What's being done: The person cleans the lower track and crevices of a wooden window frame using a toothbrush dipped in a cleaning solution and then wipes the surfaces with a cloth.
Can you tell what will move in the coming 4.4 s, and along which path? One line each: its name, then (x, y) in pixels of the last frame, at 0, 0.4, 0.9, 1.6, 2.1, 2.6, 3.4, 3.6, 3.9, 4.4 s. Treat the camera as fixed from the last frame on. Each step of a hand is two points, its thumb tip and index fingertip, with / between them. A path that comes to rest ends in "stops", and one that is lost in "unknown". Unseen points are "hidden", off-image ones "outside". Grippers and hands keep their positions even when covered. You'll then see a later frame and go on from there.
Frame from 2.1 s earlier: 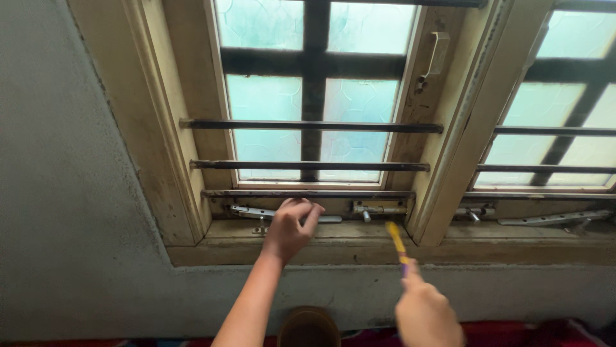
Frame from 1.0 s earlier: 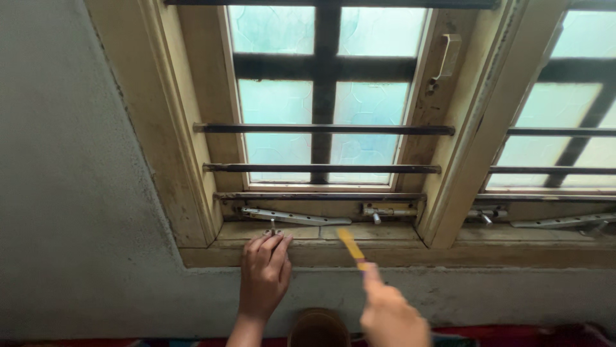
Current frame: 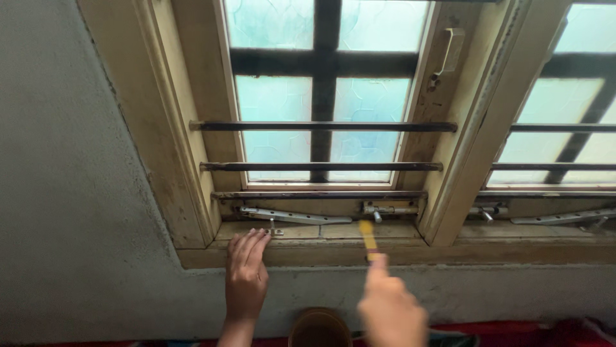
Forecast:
yellow and purple toothbrush: (372, 254) (359, 258) (385, 243) (327, 250) (307, 251) (429, 243) (401, 243) (357, 251) (314, 254) (331, 254)
right hand: (379, 284)/(385, 259) (374, 290)/(373, 257) (390, 274)/(390, 243) (341, 280)/(327, 247) (320, 277)/(307, 246) (426, 262)/(423, 255) (405, 264)/(401, 241) (362, 267)/(354, 249) (333, 286)/(314, 253) (344, 283)/(329, 252)

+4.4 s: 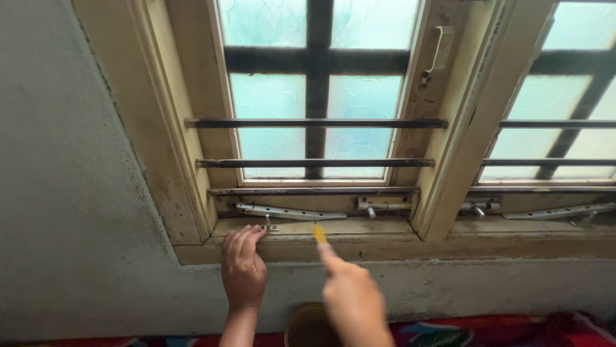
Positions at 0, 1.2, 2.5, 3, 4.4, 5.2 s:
yellow and purple toothbrush: (325, 249) (394, 240) hidden (342, 319) (293, 251) (321, 265)
right hand: (338, 276)/(324, 247) (409, 263)/(395, 246) (323, 345)/(325, 342) (356, 329)/(348, 326) (303, 277)/(296, 252) (338, 293)/(326, 261)

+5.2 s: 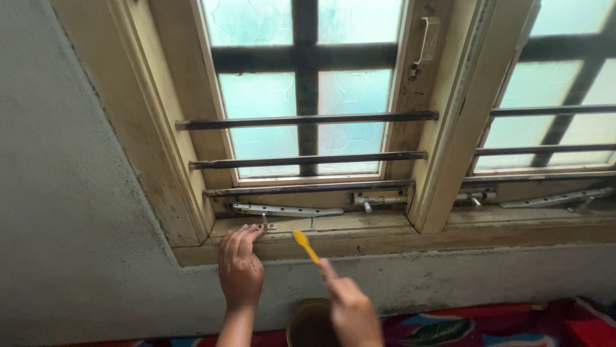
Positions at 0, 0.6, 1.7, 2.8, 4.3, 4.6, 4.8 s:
yellow and purple toothbrush: (319, 262) (300, 260) (220, 263) (252, 249) (259, 239) (224, 245) (208, 226)
left hand: (244, 245)/(258, 231) (245, 247)/(258, 230) (205, 264)/(173, 239) (192, 275)/(182, 239) (196, 276)/(177, 243) stops
right hand: (336, 289)/(324, 257) (309, 287)/(309, 259) (230, 291)/(226, 260) (279, 254)/(247, 251) (283, 238)/(259, 239) (252, 243)/(218, 242) (234, 216)/(203, 223)

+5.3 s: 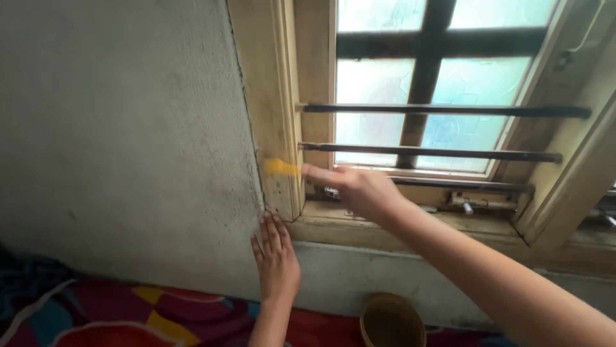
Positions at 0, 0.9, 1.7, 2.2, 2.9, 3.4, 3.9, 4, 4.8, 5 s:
yellow and purple toothbrush: (304, 171) (306, 197) (309, 196) (313, 158) (292, 118) (296, 137) (299, 175) (300, 184) (293, 94) (302, 183)
right hand: (343, 177)/(305, 168) (333, 190)/(297, 193) (332, 186)/(305, 181) (341, 153)/(308, 150) (328, 137)/(293, 116) (323, 148)/(290, 135) (325, 181)/(293, 168) (330, 183)/(292, 172) (336, 125)/(299, 99) (332, 186)/(296, 174)

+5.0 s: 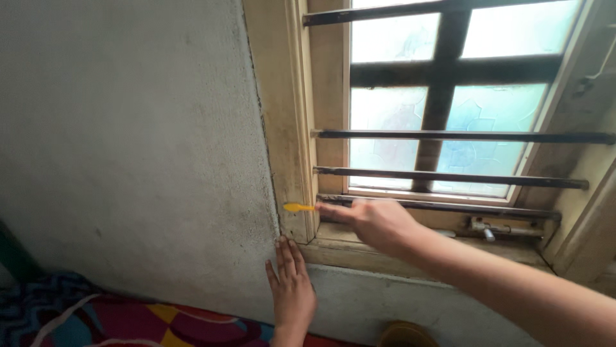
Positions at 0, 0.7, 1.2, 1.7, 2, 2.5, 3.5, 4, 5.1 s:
yellow and purple toothbrush: (320, 207) (316, 105) (309, 140) (392, 246) outside outside (448, 335) (317, 235) (319, 235)
right hand: (349, 210)/(314, 198) (359, 131)/(321, 111) (349, 158)/(311, 140) (416, 263)/(397, 241) outside outside (449, 331)/(432, 306) (339, 237)/(310, 231) (339, 234)/(315, 226)

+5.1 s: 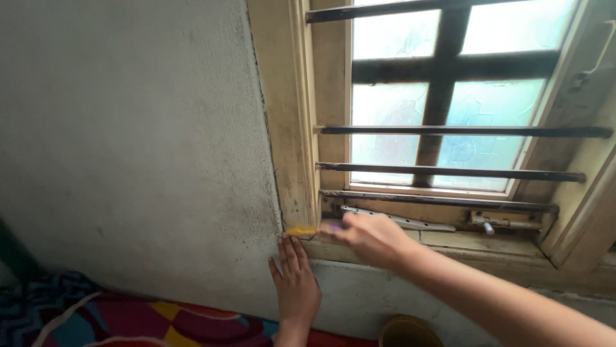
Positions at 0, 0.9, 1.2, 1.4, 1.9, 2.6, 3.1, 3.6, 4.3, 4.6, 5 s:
yellow and purple toothbrush: (321, 229) (328, 214) (343, 93) (350, 108) (312, 141) (318, 240) (326, 213) (328, 246) (397, 320) outside outside
left hand: (303, 272)/(292, 238) (302, 270)/(291, 237) (302, 271)/(291, 238) (302, 272)/(291, 237) (299, 271)/(290, 238) (296, 282)/(286, 250) (297, 283)/(286, 255) stops
right hand: (341, 228)/(317, 221) (353, 207)/(323, 203) (382, 110)/(345, 90) (378, 126)/(350, 102) (348, 157)/(313, 148) (342, 238)/(312, 232) (357, 224)/(327, 219) (355, 251)/(325, 243) outside outside outside

